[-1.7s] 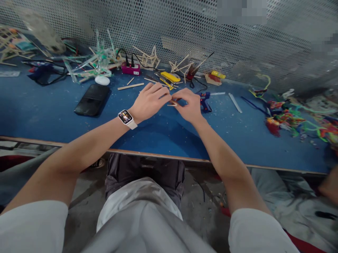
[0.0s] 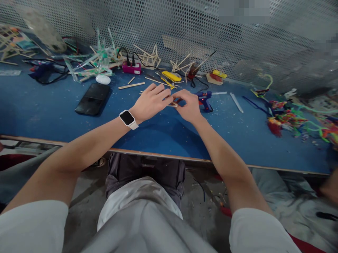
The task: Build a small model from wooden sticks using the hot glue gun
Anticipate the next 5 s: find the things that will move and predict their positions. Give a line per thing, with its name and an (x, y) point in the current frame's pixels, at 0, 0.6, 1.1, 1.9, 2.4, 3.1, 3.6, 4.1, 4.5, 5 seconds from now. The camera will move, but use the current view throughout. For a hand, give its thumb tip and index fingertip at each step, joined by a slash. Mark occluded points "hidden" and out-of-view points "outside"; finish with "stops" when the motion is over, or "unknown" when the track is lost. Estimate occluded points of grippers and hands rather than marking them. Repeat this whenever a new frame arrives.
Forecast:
wooden stick frame model: (173, 104) (176, 97) (178, 93) (178, 93) (178, 94) (176, 97) (175, 100) (178, 95) (174, 96) (175, 97)
small pair of wooden sticks: hidden hidden (145, 92) (142, 95) (152, 88) (163, 93) (164, 91) (161, 91) (162, 93) (163, 94)
left hand: (168, 99)/(170, 103) (163, 95)/(166, 95) (143, 94)/(146, 94) (139, 93)/(140, 95) (149, 89)/(150, 89) (164, 94)/(161, 89) (168, 96)/(165, 91) (169, 92)/(165, 93) (166, 93)/(166, 93) (168, 95)/(168, 94)
right hand: (170, 101)/(169, 102) (169, 97)/(169, 97) (170, 95)/(172, 95) (170, 95)/(172, 95) (171, 95)/(171, 96) (168, 99)/(168, 97) (167, 103)/(166, 100) (171, 96)/(169, 96) stops

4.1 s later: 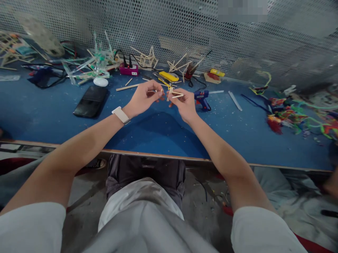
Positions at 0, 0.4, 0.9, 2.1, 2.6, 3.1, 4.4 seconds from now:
small pair of wooden sticks: (158, 91) (159, 94) (160, 95) (161, 96) (162, 99) (163, 100) (158, 95)
left hand: (166, 93)/(162, 94) (163, 94)/(162, 94) (164, 95)/(165, 95) (164, 96)/(165, 96) (169, 98)/(168, 97) (170, 97)/(171, 97) (169, 96)/(164, 99)

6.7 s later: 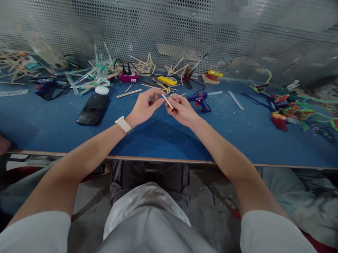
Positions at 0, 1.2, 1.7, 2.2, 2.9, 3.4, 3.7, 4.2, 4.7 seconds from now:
wooden stick frame model: (168, 102) (164, 98) (162, 102) (162, 105) (157, 108) (159, 110) (159, 110) (159, 110) (162, 105)
blue hot glue gun: (200, 99) (200, 99) (200, 99) (197, 98) (185, 102) (179, 106) (180, 106) stops
left hand: (168, 99)/(164, 97) (167, 99)/(162, 102) (160, 100)/(157, 102) (161, 103)/(158, 104) (157, 106)/(155, 106) (157, 106)/(158, 108) (158, 107)/(159, 109) (158, 108)/(158, 110) (162, 101)/(160, 104)
right hand: (167, 96)/(177, 103) (162, 99)/(166, 102) (209, 84)/(218, 66) (190, 106)/(195, 101) (179, 96)/(182, 102) (178, 101)/(180, 109) (180, 100)/(181, 108) (180, 99)/(180, 108) (181, 92)/(182, 103)

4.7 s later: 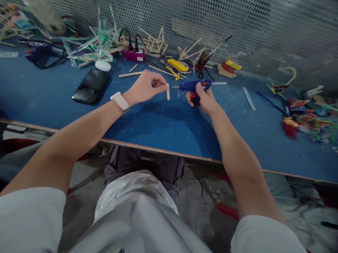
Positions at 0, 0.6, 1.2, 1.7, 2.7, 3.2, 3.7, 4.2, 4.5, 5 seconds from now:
wooden stick frame model: (168, 91) (172, 83) stops
blue hot glue gun: (196, 87) (203, 79) stops
left hand: (169, 86)/(166, 90) (171, 74)/(170, 80) (171, 72)/(170, 76) (172, 71)/(170, 77) (171, 74)/(170, 78) (169, 74)/(169, 77) (171, 74)/(169, 78) (172, 75)/(169, 77) (170, 74)/(170, 77) (173, 75)/(170, 77)
right hand: (193, 78)/(191, 92) (206, 71)/(195, 89) (195, 76)/(191, 86) (191, 79)/(190, 87) (195, 79)/(194, 90) (198, 78)/(194, 89) (198, 77)/(195, 89) (196, 77)/(194, 88) (192, 77)/(192, 90) (193, 78)/(190, 89)

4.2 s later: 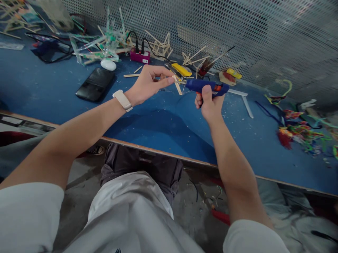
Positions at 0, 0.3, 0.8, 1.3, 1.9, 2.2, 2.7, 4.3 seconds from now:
wooden stick frame model: (177, 85) (177, 85) (177, 85) (176, 85) (175, 84) (171, 87) (170, 88) (174, 95)
blue hot glue gun: (206, 87) (206, 87) (206, 87) (206, 88) (213, 86) (209, 90) (211, 96) (214, 98)
left hand: (178, 79)/(174, 81) (176, 78)/(174, 81) (179, 79)/(175, 81) (179, 78)/(176, 81) (176, 78)/(173, 80) (172, 83)/(170, 85) (169, 87)/(169, 90) (176, 92)/(172, 92)
right hand: (201, 83)/(197, 93) (197, 82)/(195, 95) (198, 84)/(193, 94) (196, 84)/(196, 96) (208, 81)/(200, 90) (208, 86)/(201, 95) (205, 92)/(205, 101) (207, 79)/(207, 84)

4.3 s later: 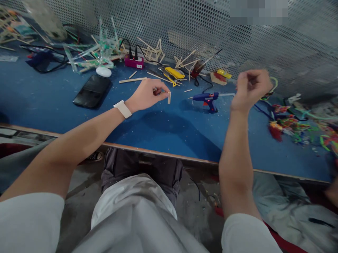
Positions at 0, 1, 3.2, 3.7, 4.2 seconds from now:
wooden stick frame model: (169, 98) (167, 85) (169, 97) (169, 97) (167, 86)
left hand: (171, 95)/(167, 95) (163, 71)/(162, 84) (167, 93)/(166, 92) (168, 93)/(166, 92) (167, 82)/(165, 82)
right hand: (199, 81)/(199, 85) (159, 108)/(157, 103) unknown

